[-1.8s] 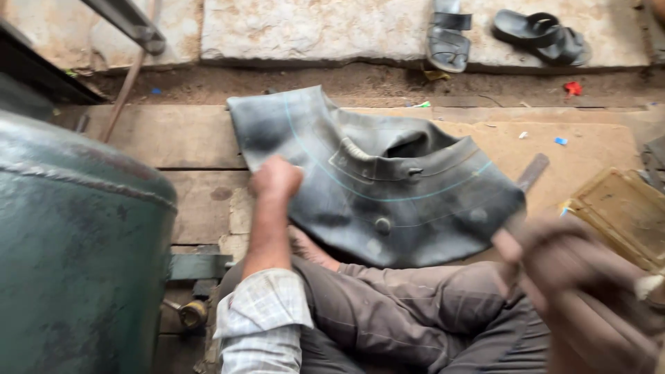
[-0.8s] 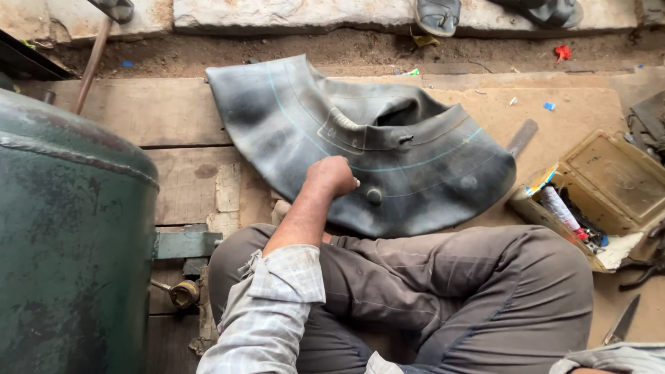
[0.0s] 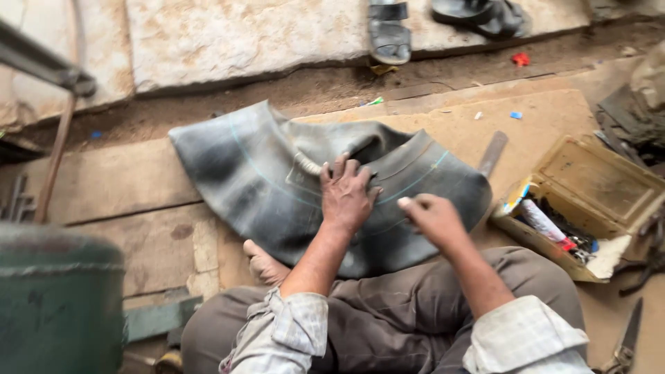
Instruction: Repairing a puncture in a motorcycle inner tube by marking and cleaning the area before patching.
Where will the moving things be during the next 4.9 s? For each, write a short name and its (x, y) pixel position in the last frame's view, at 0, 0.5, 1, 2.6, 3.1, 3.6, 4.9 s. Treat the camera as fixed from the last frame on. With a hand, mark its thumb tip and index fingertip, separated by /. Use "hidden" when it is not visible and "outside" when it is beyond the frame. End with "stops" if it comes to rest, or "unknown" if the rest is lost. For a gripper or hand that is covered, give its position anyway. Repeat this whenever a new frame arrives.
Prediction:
black rubber inner tube: (332, 192) (343, 202) (342, 236) (335, 224) (326, 237) (316, 243) (309, 242)
metal pliers: (644, 273) (644, 273) (644, 273) hidden hidden hidden (382, 271)
left hand: (379, 191)/(367, 173) (370, 204)/(356, 212) (355, 272)/(350, 262) (353, 271)/(339, 247) (339, 272)/(338, 259) (341, 277)/(339, 262) (340, 293)/(343, 268)
right hand: (406, 197)/(407, 211) (401, 207)/(404, 197) (368, 249)/(363, 239) unknown

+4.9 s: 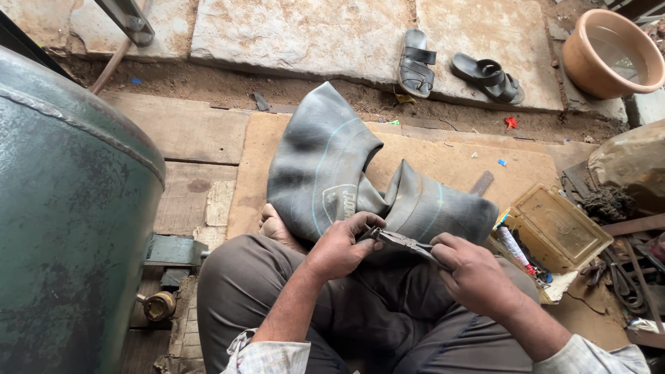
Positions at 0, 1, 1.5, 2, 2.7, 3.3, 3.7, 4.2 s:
black rubber inner tube: (369, 192) (368, 190) (380, 196) (389, 193) (386, 193) (372, 197) stops
metal pliers: (407, 243) (408, 253) (416, 244) (413, 253) (412, 252) (414, 246) (416, 248) (416, 259)
right hand: (437, 268)/(434, 259) (437, 281)/(422, 279) (424, 273)/(414, 260) (407, 277)/(399, 270) (417, 278)/(408, 269) (438, 273)/(430, 269) (439, 272)/(433, 266) (440, 275)/(437, 268)

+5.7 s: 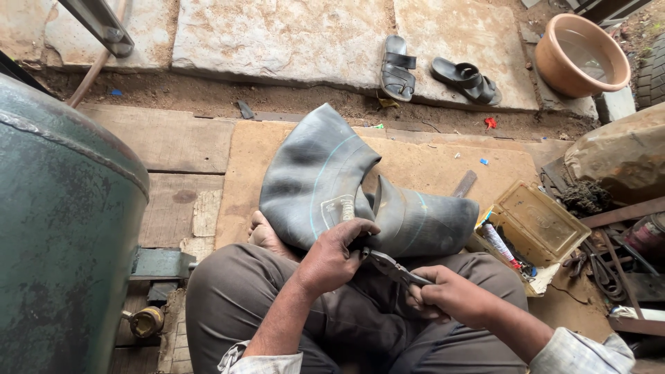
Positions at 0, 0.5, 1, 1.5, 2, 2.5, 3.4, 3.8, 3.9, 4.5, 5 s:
metal pliers: (397, 270) (399, 264) (405, 245) (395, 239) (395, 238) (395, 247) (397, 260) (396, 264) (395, 264) (400, 246) (393, 240)
left hand: (358, 253)/(377, 230) (372, 247)/(372, 238) (359, 224)/(365, 234) (358, 224)/(366, 233) (363, 227)/(367, 237) (365, 228)/(367, 232) (369, 233)/(372, 233) (369, 233)/(372, 232) (369, 232)/(373, 232) (359, 217)/(361, 235) (357, 215)/(361, 235)
right hand: (421, 300)/(420, 299) (421, 297)/(413, 298) (432, 264)/(426, 250) (427, 253)/(418, 236) (427, 252)/(417, 234) (425, 262)/(428, 258) (416, 279)/(414, 272) (415, 289)/(416, 293) (414, 293)/(414, 295) (426, 271)/(418, 256) (423, 252)/(415, 239)

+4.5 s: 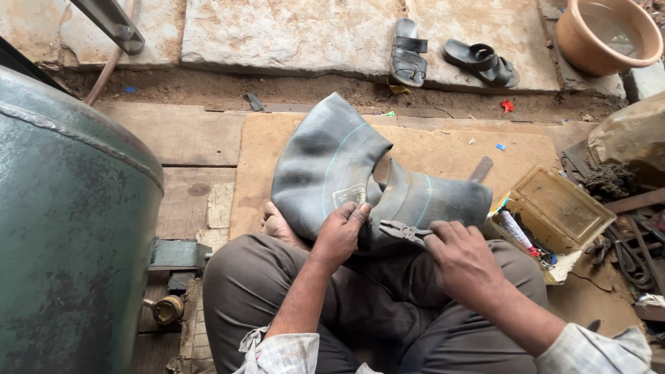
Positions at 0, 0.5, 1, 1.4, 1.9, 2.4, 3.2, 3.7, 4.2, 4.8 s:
left hand: (368, 204)/(370, 222) (366, 203)/(370, 223) (367, 204)/(370, 223) (372, 206)/(372, 225) (376, 211)/(368, 225) (381, 213)/(368, 230) (379, 210)/(374, 224) (370, 204)/(370, 222) stops
right hand: (436, 257)/(428, 243) (433, 239)/(425, 226) (430, 237)/(422, 224) (430, 237)/(425, 225) (431, 238)/(423, 222) (419, 255)/(422, 243) (411, 259)/(414, 268) (424, 247)/(429, 236) (438, 241)/(425, 222) (436, 242)/(423, 225)

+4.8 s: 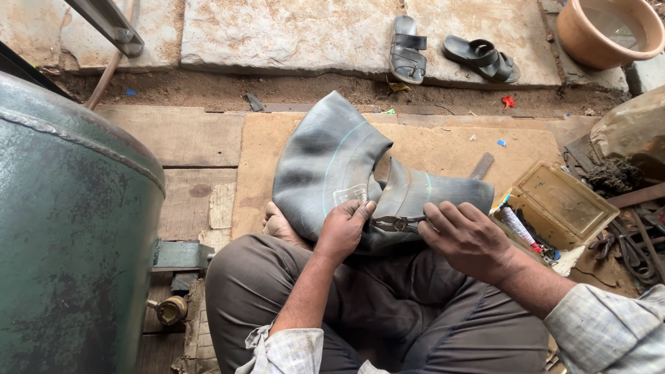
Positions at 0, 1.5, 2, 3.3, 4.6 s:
metal pliers: (402, 223) (412, 234) (408, 229) (405, 243) (405, 239)
left hand: (372, 202)/(370, 222) (376, 229)/(381, 214) (374, 215)/(374, 220) (375, 222)/(378, 221) (372, 215)/(374, 221)
right hand: (437, 237)/(423, 220) (417, 252)/(431, 252) (417, 250)/(424, 239) (422, 244)/(429, 267) (409, 254)/(424, 258)

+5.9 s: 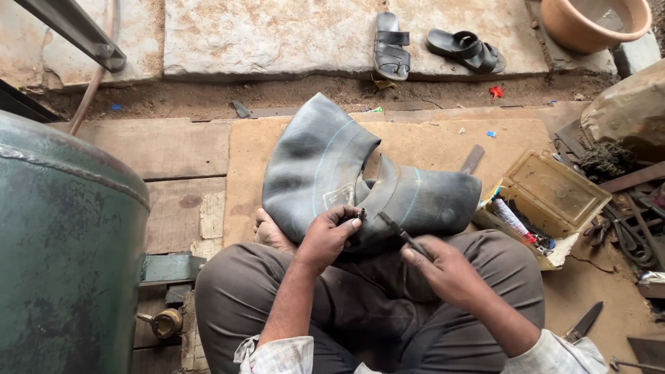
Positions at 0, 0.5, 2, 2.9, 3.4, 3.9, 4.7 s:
metal pliers: (403, 234) (395, 227) (388, 252) (399, 223) (393, 220) (393, 221) (400, 226)
right hand: (405, 255)/(404, 262) (410, 246)/(415, 232) (393, 280)/(385, 282) (414, 235)/(419, 226) (417, 230)/(414, 218) (413, 227)/(413, 216) (418, 238)/(413, 224)

